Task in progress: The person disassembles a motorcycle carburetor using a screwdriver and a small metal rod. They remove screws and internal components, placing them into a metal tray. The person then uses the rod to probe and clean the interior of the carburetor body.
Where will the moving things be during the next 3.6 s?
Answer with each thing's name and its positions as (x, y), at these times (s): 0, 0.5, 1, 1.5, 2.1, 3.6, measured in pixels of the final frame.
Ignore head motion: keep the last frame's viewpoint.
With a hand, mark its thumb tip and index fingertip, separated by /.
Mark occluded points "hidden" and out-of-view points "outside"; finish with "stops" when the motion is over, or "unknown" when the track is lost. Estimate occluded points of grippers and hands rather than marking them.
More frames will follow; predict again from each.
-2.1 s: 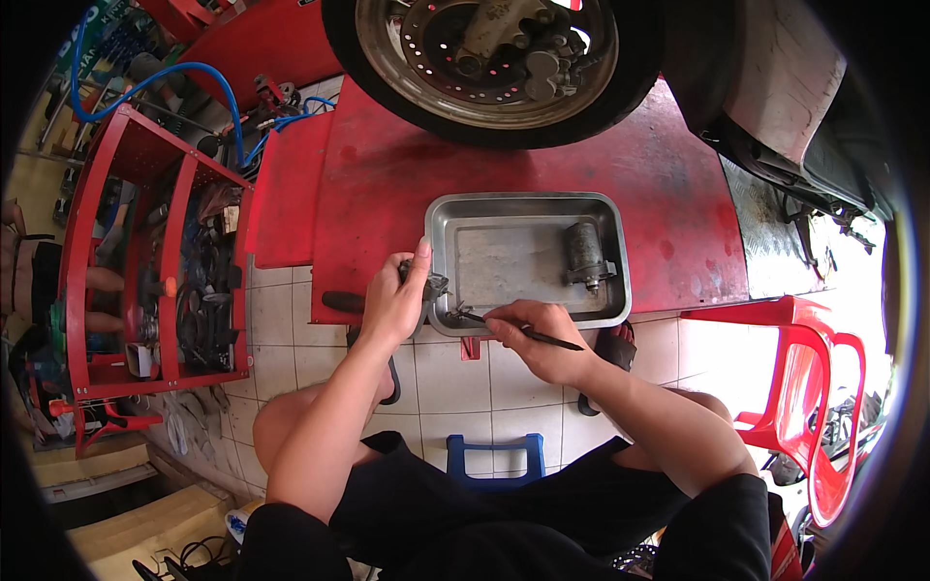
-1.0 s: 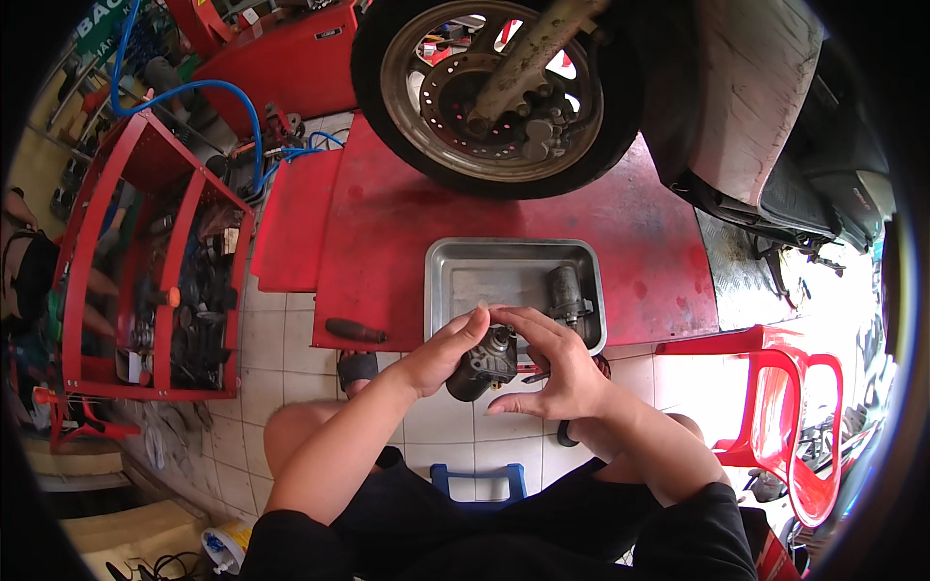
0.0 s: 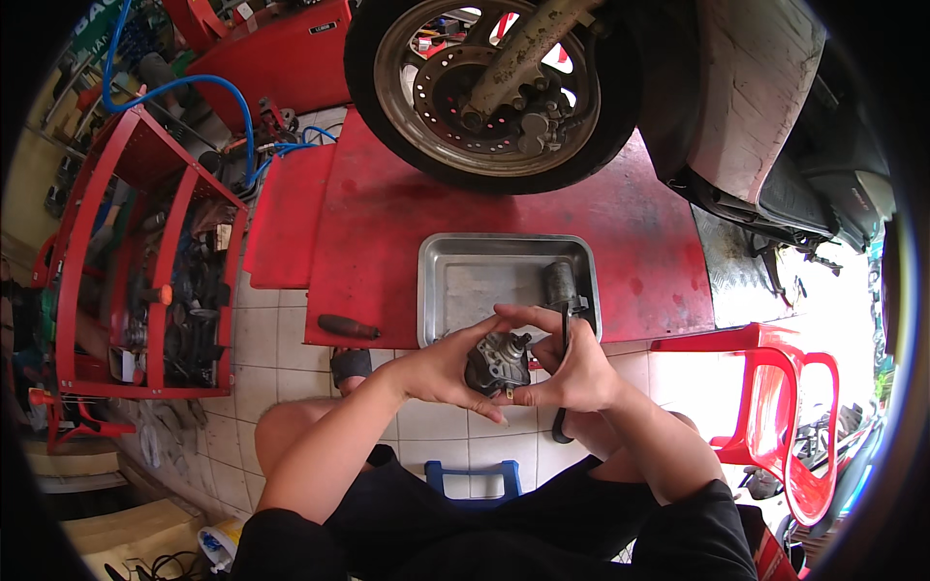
cylindrical metal motor housing: (482, 372) (480, 375) (406, 285) (388, 278) (463, 360) (478, 382)
grey cast metal end cap: (503, 359) (578, 294) (478, 281) (465, 285) (451, 289) (451, 289)
motor armature with shaft: hidden (493, 369) (399, 269) (366, 267) (469, 355) hidden
long black screwdriver rod: (565, 331) (616, 277) (492, 262) hidden hidden hidden
left hand: (498, 425)/(521, 318) (498, 410)/(525, 346) (456, 316)/(441, 247) (437, 311)/(420, 233) (471, 377)/(490, 287) (492, 401)/(491, 360)
right hand: (517, 400)/(503, 315) (623, 301)/(553, 275) (472, 307)/(491, 252) (471, 312)/(457, 263) (478, 378)/(499, 349) (488, 356)/(503, 375)

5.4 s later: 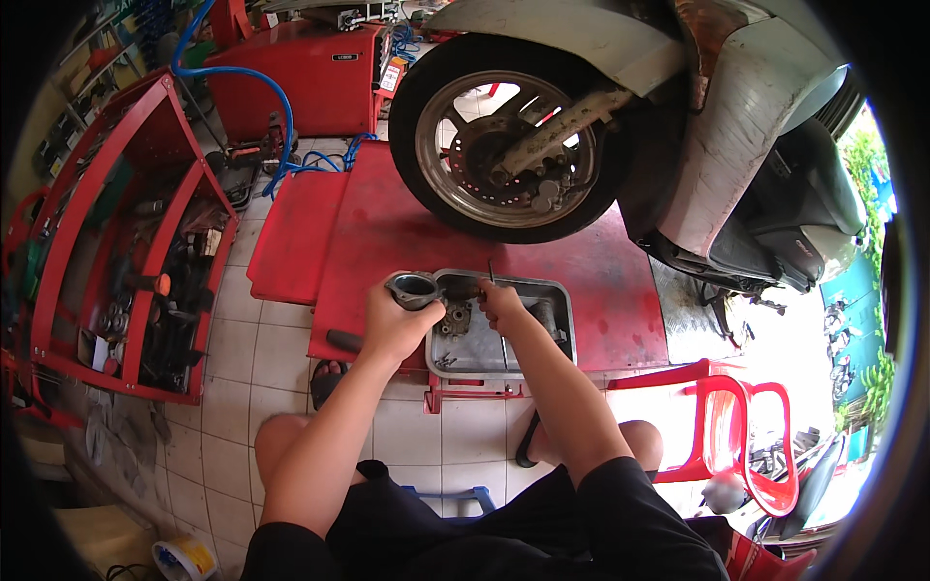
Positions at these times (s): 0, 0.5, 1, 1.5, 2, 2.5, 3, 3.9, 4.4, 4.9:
cylindrical metal motor housing: (413, 290) (422, 293) (462, 320) (495, 354) (484, 343) (475, 338) (467, 338) (470, 336) (493, 341) (477, 347)
motor armature with shaft: (459, 289) (459, 291) (480, 290) stops
long black screwdriver rod: (496, 308) (498, 314) (532, 309) (484, 343) (542, 347) (535, 344) hidden hidden (551, 338) (538, 348)
left hand: (439, 303)/(432, 290) (445, 307)/(438, 293) (481, 338)/(478, 294) (478, 378)/(471, 275) (435, 341)/(437, 271) (442, 345)/(443, 294) (442, 345)/(443, 299) (434, 341)/(433, 298) (435, 341)/(429, 298) (435, 347)/(429, 305)
right hand: (477, 276)/(479, 297) (470, 286)/(479, 299) (503, 327)/(509, 288) (500, 379)/(485, 329) (488, 363)/(488, 336) (475, 362)/(477, 328) (463, 365)/(466, 322) (469, 358)/(472, 325) (491, 360)/(489, 324) (476, 366)/(477, 334)

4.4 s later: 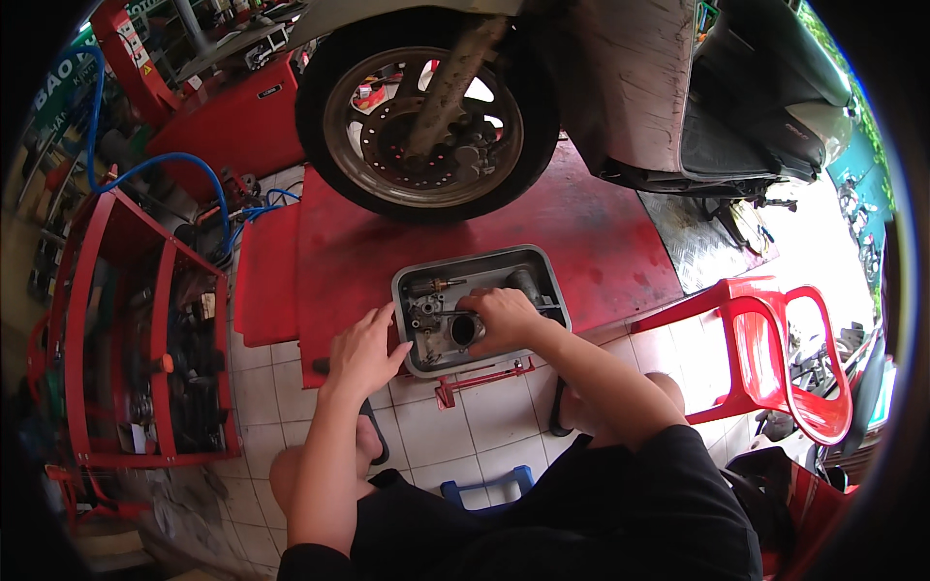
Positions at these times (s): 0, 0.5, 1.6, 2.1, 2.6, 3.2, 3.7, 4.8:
dark assembled starter motor: (525, 285) (525, 285) (525, 285) (525, 285) (525, 285) (525, 285) (525, 285) (425, 315)
long black screwdriver rod: (532, 308) (524, 320) hidden (555, 262) (551, 252) (502, 254) (498, 260) (477, 306)
rectangular metal tray: (481, 309) (481, 309) (481, 309) (481, 309) (480, 311) (435, 316) stops
left hand: (406, 347)/(390, 306) (409, 352)/(393, 312) (399, 351)/(385, 309) (404, 350)/(389, 322) (406, 339)/(397, 330) (358, 352)/(355, 351) (358, 323)/(349, 316) (383, 288)/(445, 280)
right hand: (474, 348)/(464, 311) (463, 356)/(457, 323) (473, 311)/(464, 286) (552, 272)/(564, 270) (552, 276)/(554, 271) (511, 273)/(514, 273) (497, 277)/(510, 275) (437, 296)/(438, 291)

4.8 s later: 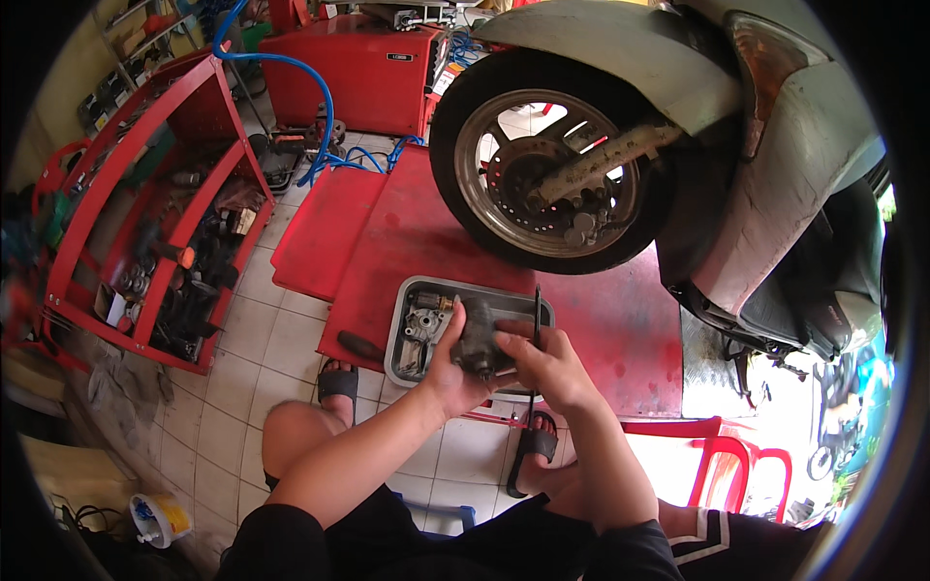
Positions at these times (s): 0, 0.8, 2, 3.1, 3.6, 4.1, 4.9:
dark assembled starter motor: (477, 340) (452, 330) (459, 328) (471, 361) (469, 351) (464, 370) (464, 370)
long black screwdriver rod: (535, 356) (545, 390) (569, 329) (501, 340) (500, 356) (599, 369) (546, 387)
left hand: (456, 299)/(512, 318) (453, 304)/(481, 321) (464, 300)/(480, 325) (488, 387)/(489, 349) (462, 319)/(502, 328) (431, 313)/(471, 340) (428, 311)/(467, 335)
right hand: (509, 332)/(502, 325) (529, 348)/(521, 357) (584, 355)/(550, 324) (489, 379)/(511, 350) (488, 380)/(516, 337) (598, 343)/(571, 354) (556, 369)/(527, 386)

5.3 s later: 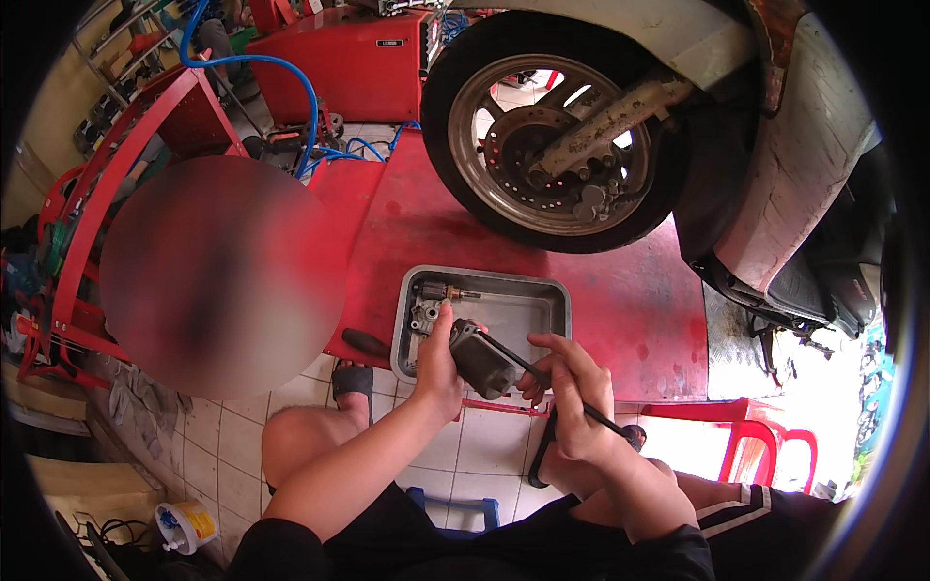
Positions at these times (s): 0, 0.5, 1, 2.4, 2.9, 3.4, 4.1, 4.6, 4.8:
dark assembled starter motor: (481, 362) (472, 365) (448, 355) (483, 343) (460, 343) (453, 335) (492, 410) (463, 367) (460, 351)
long black screwdriver rod: (557, 386) (532, 397) (524, 405) hidden (528, 390) (532, 375) (553, 414) (557, 393) (569, 394)
left hand: (437, 303)/(475, 324) (442, 305)/(470, 333) (437, 296)/(450, 318) (483, 291)/(481, 297) (473, 308)/(466, 307) (461, 298)/(465, 298) (511, 361)/(538, 363) (475, 319)/(502, 323) (454, 295)/(485, 299)
right hand: (561, 363)/(535, 351) (531, 417)/(512, 401) (505, 416)/(506, 385) (544, 364)/(514, 354) (513, 364)/(511, 376) (519, 347)/(507, 329) (567, 421)/(584, 390) (589, 561)/(570, 547) (583, 568)/(568, 559)

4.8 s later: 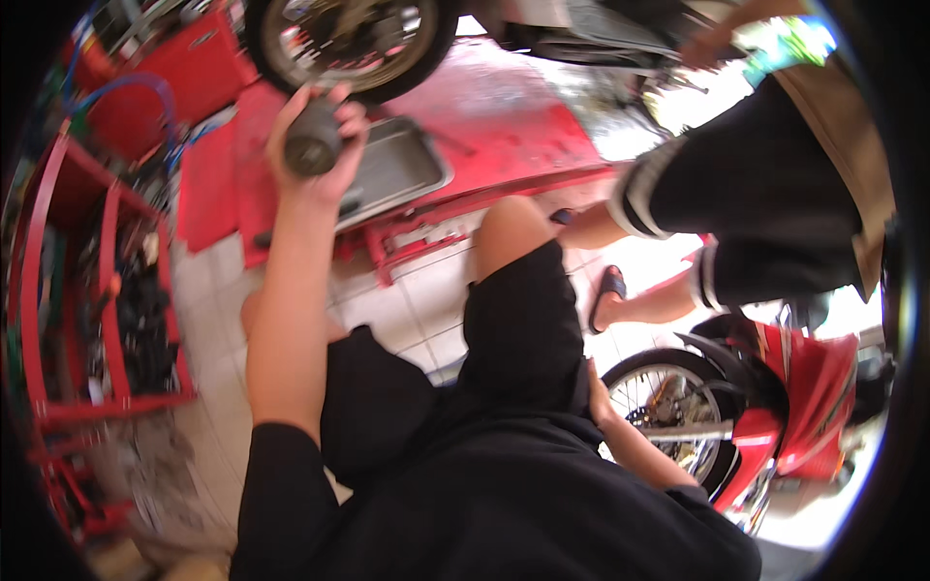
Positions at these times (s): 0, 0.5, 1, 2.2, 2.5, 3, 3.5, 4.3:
dark assembled starter motor: (314, 137) (119, 342) (173, 463) (349, 201) (361, 209) (351, 224) (354, 221) (375, 201)
long black screwdriver rod: (414, 128) (201, 253) (218, 391) (414, 147) (414, 157) (405, 184) (407, 190) (425, 183)
left hand: (290, 97)/(311, 89) (77, 309)/(91, 289) (132, 441)/(136, 426) (326, 163)/(347, 173) (323, 172)/(354, 187) (309, 192)/(341, 199) (310, 188)/(344, 197) (359, 172)/(365, 184)
right hand: (593, 357)/(577, 363) (386, 482)/(361, 468) (370, 450)/(362, 438) (417, 122)/(392, 162) (402, 141)/(390, 144) (391, 177)/(380, 170) (392, 185)/(383, 173) (397, 173)/(399, 172)

